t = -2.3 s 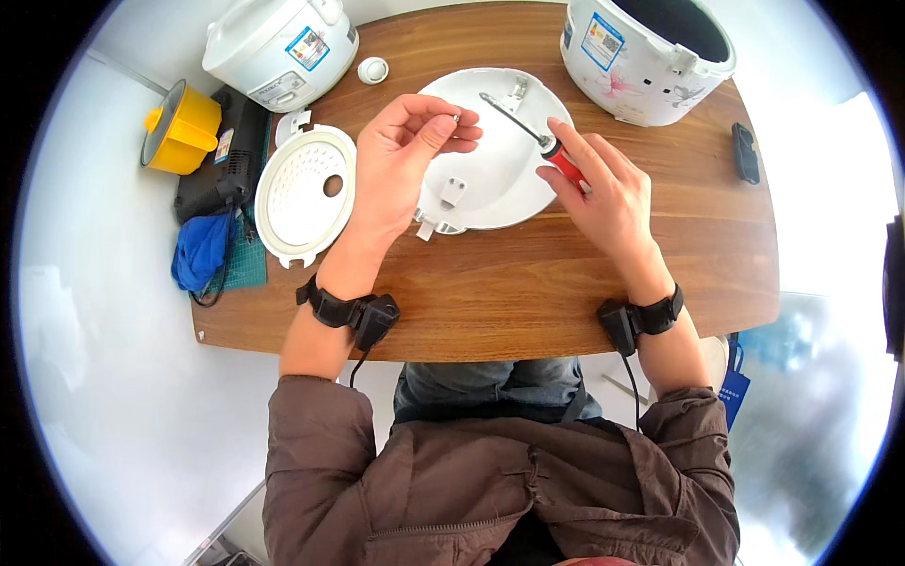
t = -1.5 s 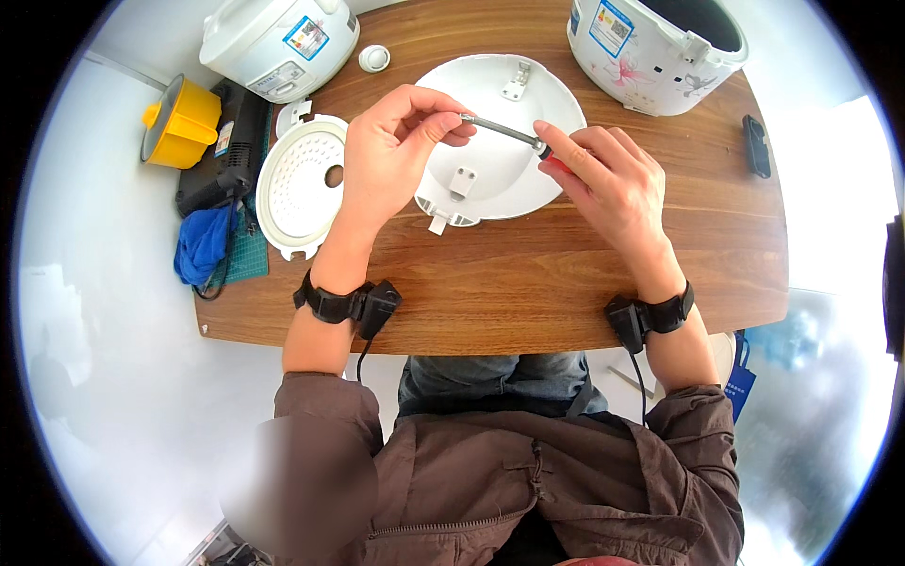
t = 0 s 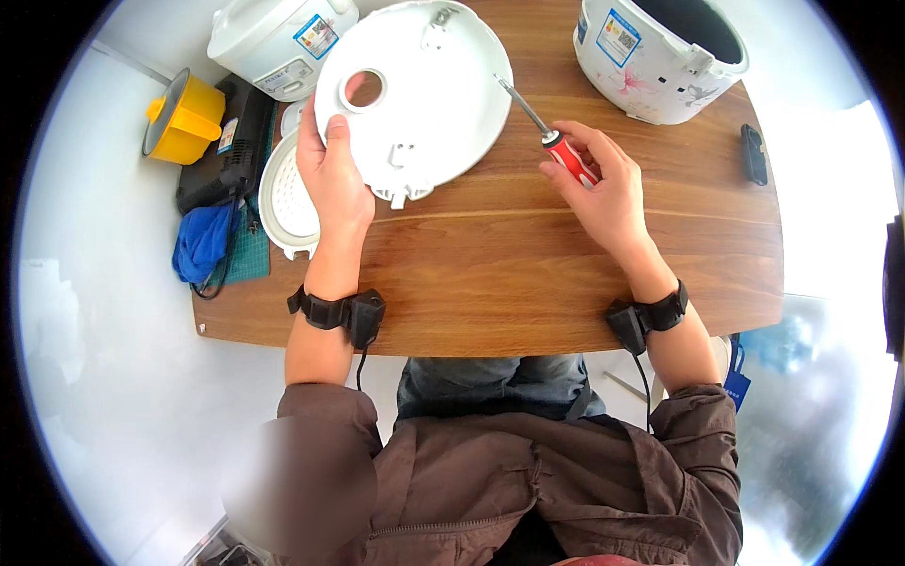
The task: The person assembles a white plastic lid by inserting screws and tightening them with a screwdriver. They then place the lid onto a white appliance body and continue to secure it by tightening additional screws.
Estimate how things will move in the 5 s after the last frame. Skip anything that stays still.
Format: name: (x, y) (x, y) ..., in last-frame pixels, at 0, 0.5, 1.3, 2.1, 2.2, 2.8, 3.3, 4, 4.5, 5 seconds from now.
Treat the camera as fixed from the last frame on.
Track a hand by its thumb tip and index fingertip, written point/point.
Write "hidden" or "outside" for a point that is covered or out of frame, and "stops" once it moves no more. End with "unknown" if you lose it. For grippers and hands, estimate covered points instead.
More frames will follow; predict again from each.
white plastic cooker lid: (416, 96) (437, 97) (455, 105) (453, 101) (451, 100) (443, 101) (434, 101) (415, 98) stops
stars-and-stripes screwdriver: (557, 143) (556, 144) (556, 139) (555, 135) (554, 133) (553, 119) (550, 101) (523, 97) (534, 92) (542, 88)
small metal screw: (496, 76) (493, 70) (495, 67) (484, 59) (483, 58) (476, 52) (464, 47) (442, 43) (450, 43) (453, 45)
left hand: (343, 113)/(336, 84) (362, 123)/(350, 82) (388, 136)/(378, 90) (391, 142)/(390, 93) (390, 141)/(388, 92) (389, 137)/(378, 89) (383, 134)/(371, 86) (370, 128)/(357, 84) (374, 130)/(362, 83) (377, 132)/(368, 85)
right hand: (547, 165)/(559, 126) (554, 166)/(559, 130) (554, 163)/(563, 128) (554, 164)/(563, 135) (554, 165)/(566, 130) (598, 136)/(587, 123) (607, 129)/(596, 121) (584, 134)/(560, 141) (606, 125)/(574, 143) (612, 117)/(584, 129)

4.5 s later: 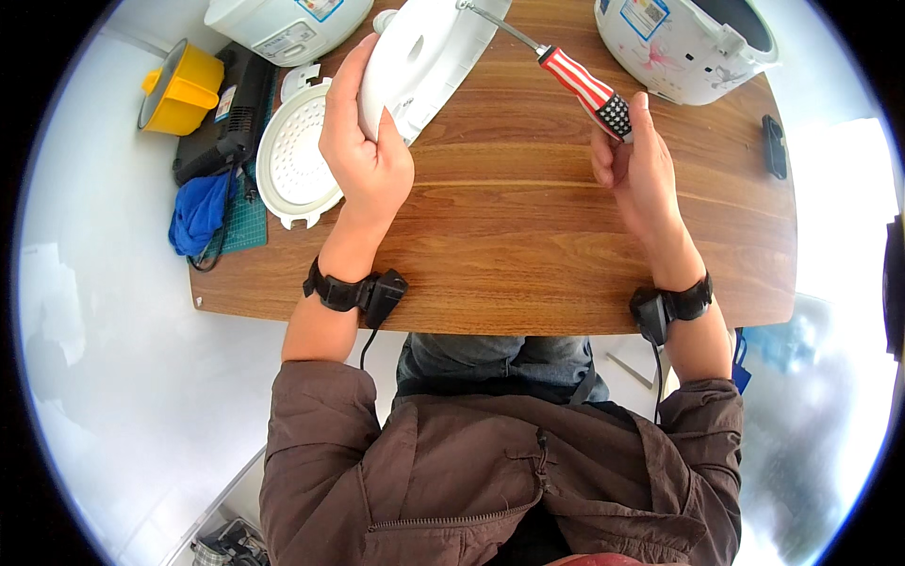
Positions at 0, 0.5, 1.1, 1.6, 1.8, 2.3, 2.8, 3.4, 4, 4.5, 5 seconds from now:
white plastic cooker lid: (431, 54) (432, 53) (435, 51) (437, 52) (438, 51) (447, 53) (442, 52) (446, 54) (445, 54) (456, 56) (454, 57)
stars-and-stripes screwdriver: (553, 59) (561, 55) (558, 60) (565, 63) (561, 60) (563, 70) (558, 66) (563, 74) (563, 82) (569, 91) (566, 96)
left hand: (378, 90)/(367, 40) (381, 91)/(373, 42) (387, 93)/(380, 43) (391, 100)/(386, 44) (392, 97)/(385, 43) (395, 102)/(393, 46) (392, 98)/(389, 44) (396, 103)/(395, 48) (396, 98)/(391, 48) (404, 108)/(404, 55) (401, 108)/(399, 53)
right hand: (629, 98)/(593, 114) (635, 90)/(605, 101) (626, 95)/(606, 91) (627, 100)/(611, 90) (636, 94)/(612, 83) (629, 100)/(607, 89) (629, 95)/(595, 94) (625, 98)/(588, 111) (616, 102)/(590, 128) (572, 129)/(592, 99) (576, 132)/(564, 118)

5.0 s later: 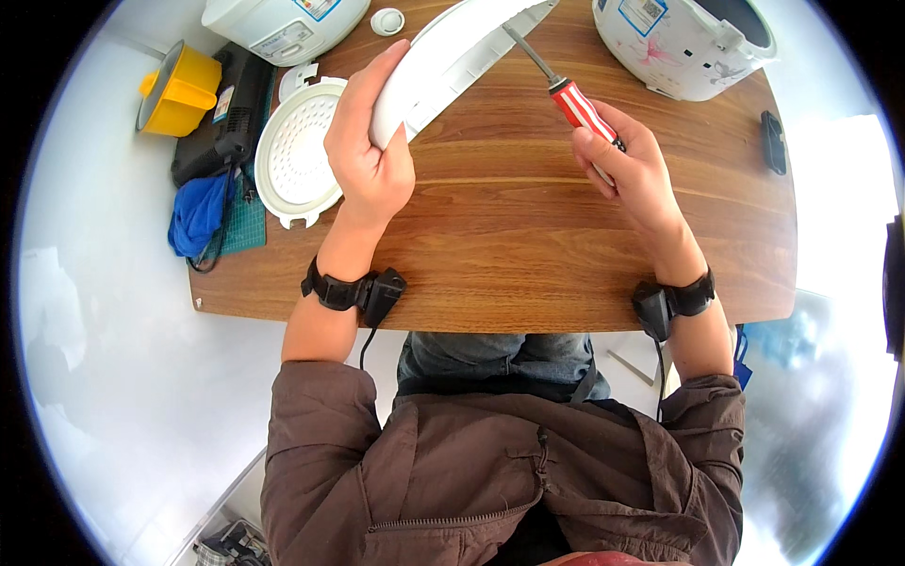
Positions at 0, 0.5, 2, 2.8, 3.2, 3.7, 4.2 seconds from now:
white plastic cooker lid: (451, 54) (464, 52) (473, 56) (429, 62) (547, 94) (630, 204) (628, 243)
stars-and-stripes screwdriver: (564, 92) (570, 93) (565, 99) (518, 166) (519, 155) (520, 141) (520, 141)
left hand: (398, 105)/(396, 49) (404, 107)/(404, 56) (408, 112)/(414, 60) (366, 85)/(345, 56) (447, 101)/(477, 82) (528, 169)/(559, 156) (542, 193)/(575, 184)
right hand: (574, 128)/(562, 114) (570, 123)/(577, 106) (572, 119)/(554, 120) (553, 168)/(548, 137) (611, 122)/(597, 100) (622, 136)/(610, 106) (670, 118)/(591, 76)

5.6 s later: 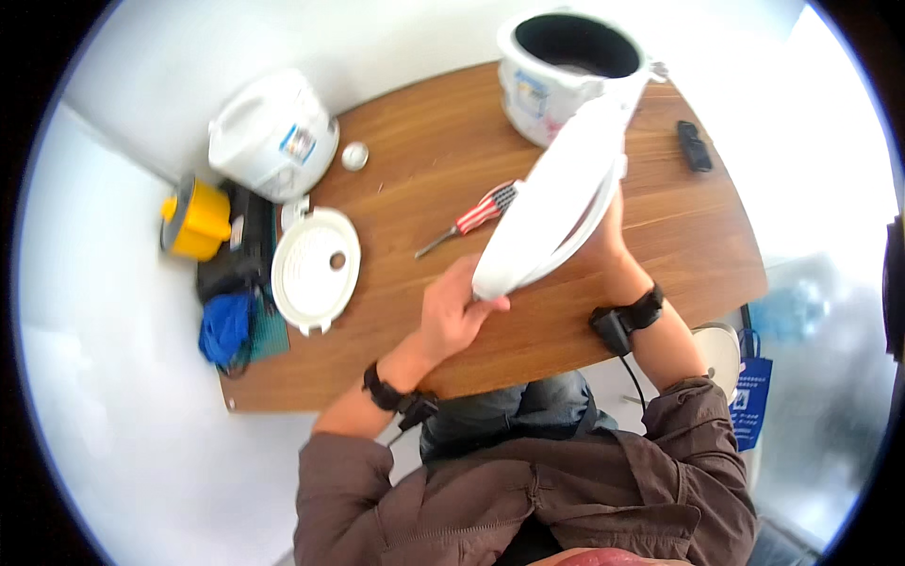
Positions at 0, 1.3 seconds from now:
white plastic cooker lid: (557, 195) (623, 33)
left hand: (503, 296)/(498, 268) (615, 97)/(620, 85)
right hand: (601, 154)/(569, 136) (690, 28)/(681, 32)

